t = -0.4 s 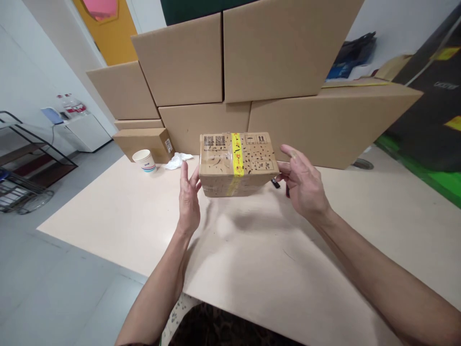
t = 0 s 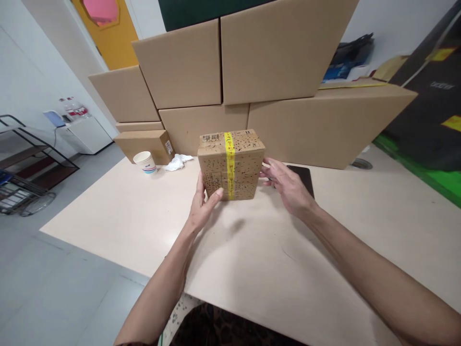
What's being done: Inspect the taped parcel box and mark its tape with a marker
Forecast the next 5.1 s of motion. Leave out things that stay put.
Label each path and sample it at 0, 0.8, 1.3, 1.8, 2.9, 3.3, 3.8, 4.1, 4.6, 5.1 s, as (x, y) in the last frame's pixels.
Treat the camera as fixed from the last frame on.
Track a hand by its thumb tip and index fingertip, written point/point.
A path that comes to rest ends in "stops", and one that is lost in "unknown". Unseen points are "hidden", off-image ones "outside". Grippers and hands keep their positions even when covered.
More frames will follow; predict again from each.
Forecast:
speckled cardboard parcel with yellow tape: (231, 165) (233, 179) (233, 170) (238, 167) (237, 180) (227, 181) (238, 180) (240, 182) (239, 177) (239, 177)
left hand: (221, 189)/(209, 164) (208, 182)/(203, 167) (210, 187)/(205, 167) (217, 191)/(210, 169) (189, 180)/(205, 164) (199, 180)/(195, 165) (222, 189)/(214, 170) (226, 188)/(208, 183) (209, 183)/(209, 173) (216, 185)/(214, 172)
right hand: (269, 163)/(259, 158) (269, 161)/(258, 163) (270, 162)/(262, 158) (266, 162)/(259, 156) (268, 163)/(261, 161) (246, 184)/(244, 186) (259, 166)/(247, 168) (261, 173)/(249, 166) (259, 174)/(257, 170) (255, 176)/(251, 169)

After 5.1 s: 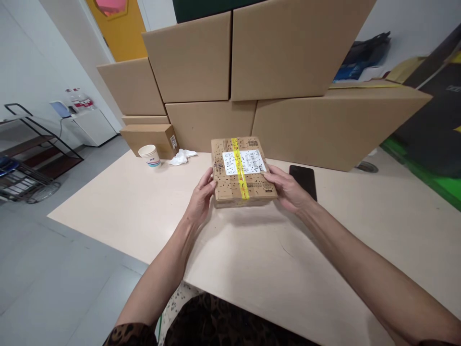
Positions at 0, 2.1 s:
speckled cardboard parcel with yellow tape: (243, 173) (235, 185)
left hand: (219, 180)/(218, 167) (212, 175)/(208, 170)
right hand: (259, 173)/(255, 166) (258, 173)/(255, 177)

